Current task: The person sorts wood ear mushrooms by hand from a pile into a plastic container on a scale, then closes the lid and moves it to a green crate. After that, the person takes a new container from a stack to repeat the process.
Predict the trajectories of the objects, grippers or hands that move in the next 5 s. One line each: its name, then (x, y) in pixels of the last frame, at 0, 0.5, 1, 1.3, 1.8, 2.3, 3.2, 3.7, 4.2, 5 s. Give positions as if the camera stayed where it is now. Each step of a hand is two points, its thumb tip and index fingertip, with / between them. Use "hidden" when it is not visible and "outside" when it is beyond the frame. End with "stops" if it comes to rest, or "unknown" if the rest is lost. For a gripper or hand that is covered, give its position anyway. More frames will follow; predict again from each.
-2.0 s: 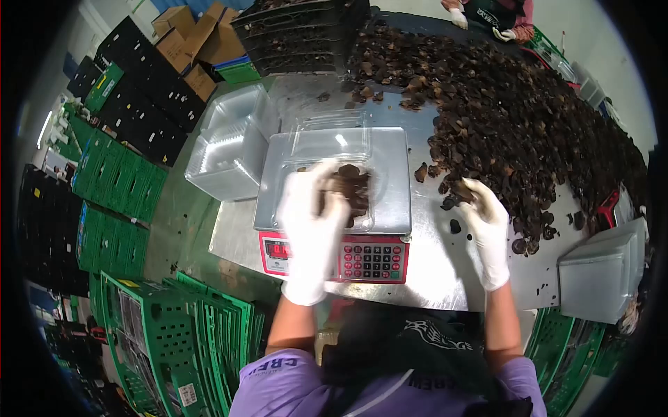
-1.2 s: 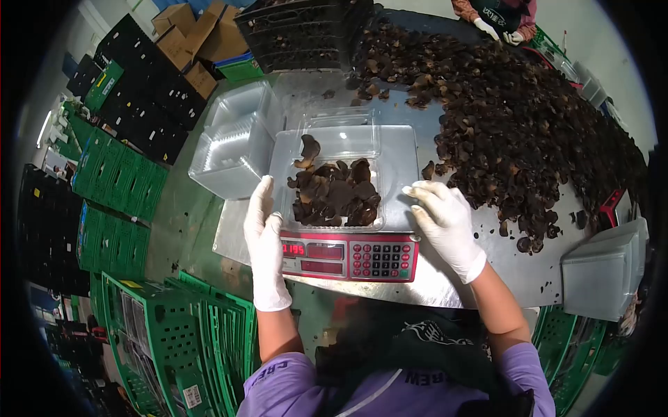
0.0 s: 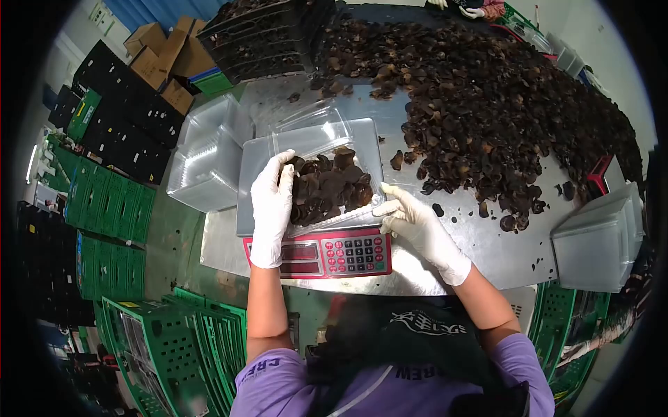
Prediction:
clear plastic clamshell container: (327, 183) (321, 183) (316, 193) (314, 200) (119, 326) (158, 395) hidden hidden hidden hidden
clear plastic clamshell container: hidden hidden hidden hidden hidden hidden hidden (206, 153) (207, 137) (334, 178)
left hand: (290, 166)/(291, 157) (258, 142)/(265, 142) (291, 225)/(289, 214) (293, 244)/(286, 213) (146, 373)/(130, 359) outside (206, 174)/(212, 157) (193, 184)/(194, 172) (183, 163)/(177, 156) (471, 235)/(481, 214)
right hand: (384, 225)/(382, 188) (388, 199)/(376, 186) (376, 199)/(371, 199) (388, 210)/(383, 201) (314, 284)/(296, 260) (322, 304)/(309, 297) (448, 269)/(445, 261) (447, 273)/(445, 260) (461, 239)/(461, 222) (507, 229)/(511, 219)

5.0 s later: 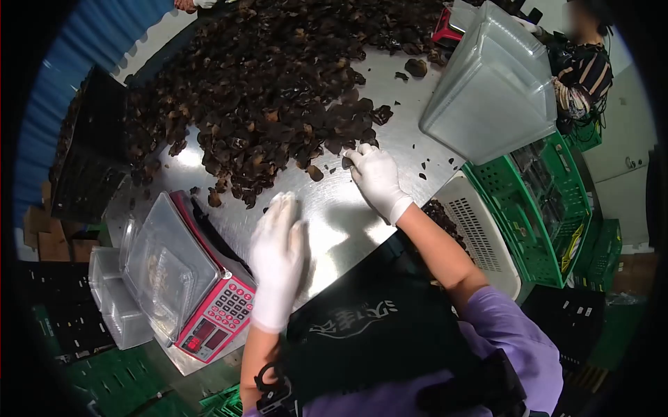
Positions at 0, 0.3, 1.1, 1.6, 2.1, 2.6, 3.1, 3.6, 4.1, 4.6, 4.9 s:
small clump of wood ear mushrooms: hidden (309, 172) (334, 209) (172, 314) (159, 304) stops
dark wood ear mushroom piece: (349, 162) (407, 173) hidden hidden hidden hidden hidden hidden hidden hidden hidden
left hand: (292, 225)/(284, 198) (310, 179)/(304, 166) (309, 185)/(330, 183) (146, 297)/(136, 287) (306, 222)/(280, 200) (293, 209)/(256, 187) (310, 224)/(291, 203) (308, 241)/(271, 219) (313, 239)/(266, 219) (291, 176)/(284, 160) (281, 172)/(275, 168)
right hand: (355, 169)/(351, 155) (416, 173)/(408, 157) (357, 205)/(341, 182) (326, 198)/(339, 163) (398, 206)/(407, 174) (338, 179)/(335, 163) (327, 186)/(313, 173) (308, 173)/(298, 162) (304, 182)/(298, 163) (351, 175)/(348, 169) (382, 167)/(379, 157)

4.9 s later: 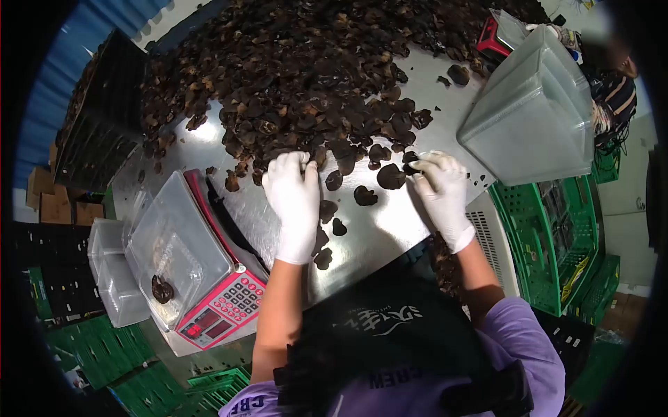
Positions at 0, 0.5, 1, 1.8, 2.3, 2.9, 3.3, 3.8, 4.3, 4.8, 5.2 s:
handful of wood ear mushrooms: hidden hidden hidden (352, 194) (353, 199) (362, 188) (369, 195) (174, 292) (166, 279) stops
left hand: (312, 166)/(307, 161) (338, 195)/(328, 173) (339, 164)/(328, 151) (328, 202)/(297, 169) (327, 259)/(282, 204) (355, 226)/(345, 169) (360, 212)/(361, 186) (185, 304)/(156, 277) (163, 301)/(131, 278) (311, 249)/(301, 229) (291, 186)/(289, 169)
right hand: (419, 177)/(419, 165) (390, 181)/(397, 144) (384, 163)/(382, 151) (395, 200)/(386, 180) (399, 225)/(412, 160) (377, 217)/(374, 165) (373, 216)/(367, 177) (193, 291)/(159, 264) (241, 178)/(230, 143) (358, 215)/(353, 187) (364, 213)/(371, 177)

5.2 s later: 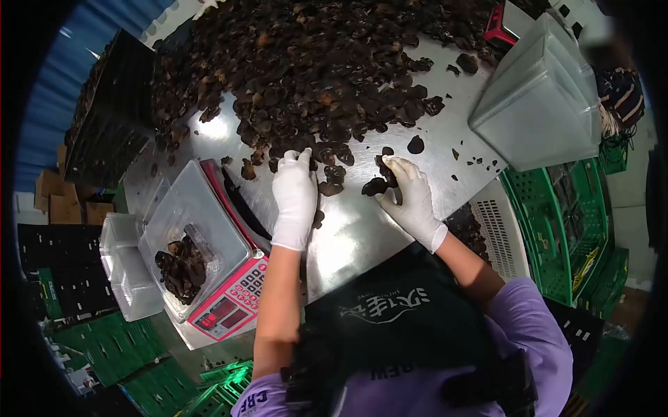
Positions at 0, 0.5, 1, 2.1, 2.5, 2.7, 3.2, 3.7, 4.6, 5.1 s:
left hand: (308, 173)/(305, 156) (316, 205)/(309, 194) (328, 176)/(323, 172) (341, 163)/(337, 148) (333, 178)/(330, 171) (335, 188)/(330, 181) (349, 210)/(346, 203) (320, 151)/(310, 153) (344, 197)/(329, 171) (353, 218)/(310, 188)
right hand: (381, 198)/(387, 161) (336, 194)/(330, 187) (372, 207)/(367, 197) (402, 191)/(407, 158) (426, 210)/(427, 193) (443, 212)/(442, 200) (445, 197)/(449, 166) (403, 198)/(400, 178) (388, 122)/(390, 103) (400, 154)/(404, 131)

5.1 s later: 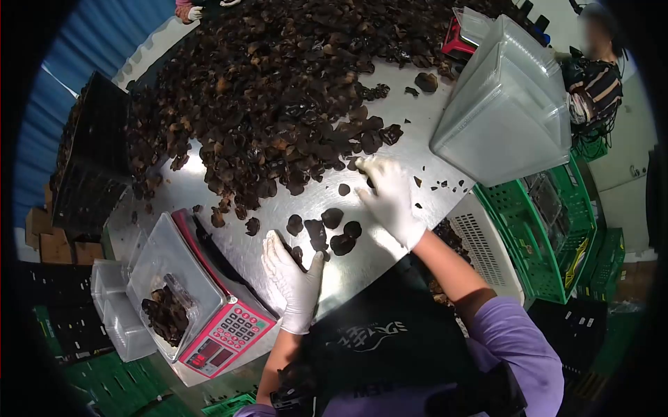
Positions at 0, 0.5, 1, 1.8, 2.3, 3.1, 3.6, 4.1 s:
handful of wood ear mushrooms: hidden hidden hidden (318, 239) (318, 239) (334, 231) (326, 228) (320, 224)
left hand: (319, 258)/(273, 233) (321, 258)/(275, 233) (319, 257)/(277, 233) (317, 256)/(276, 233) (298, 188)/(281, 183) (311, 174)/(300, 171) (286, 251)/(273, 235) (323, 264)/(283, 200)
right hand: (358, 191)/(359, 167) (343, 174)/(354, 164) (426, 210)/(432, 203) (323, 218)/(319, 210) (336, 211)/(337, 205) (348, 224)/(343, 204) (337, 197)/(339, 189) (343, 247)/(321, 187)

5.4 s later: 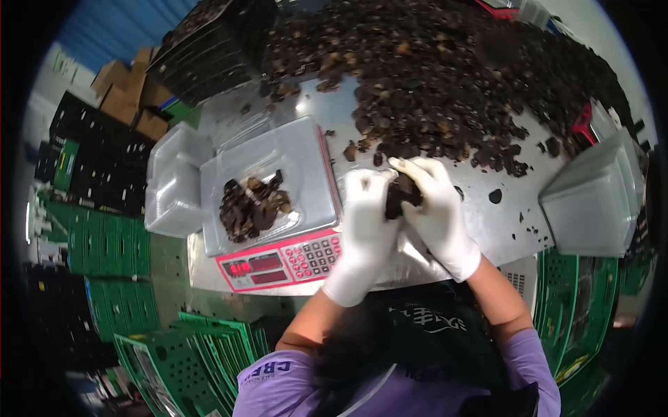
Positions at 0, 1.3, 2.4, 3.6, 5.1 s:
handful of wood ear mushrooms: (402, 194) (254, 200) stops
left hand: (393, 208)/(390, 178) (438, 249)/(444, 233) (306, 213)/(304, 200) (362, 256)/(364, 237) (318, 210)/(310, 192)
right hand: (413, 204)/(401, 162) (444, 207)/(449, 187) (442, 198)/(442, 196) (434, 203)/(433, 167) (466, 194)/(471, 194)

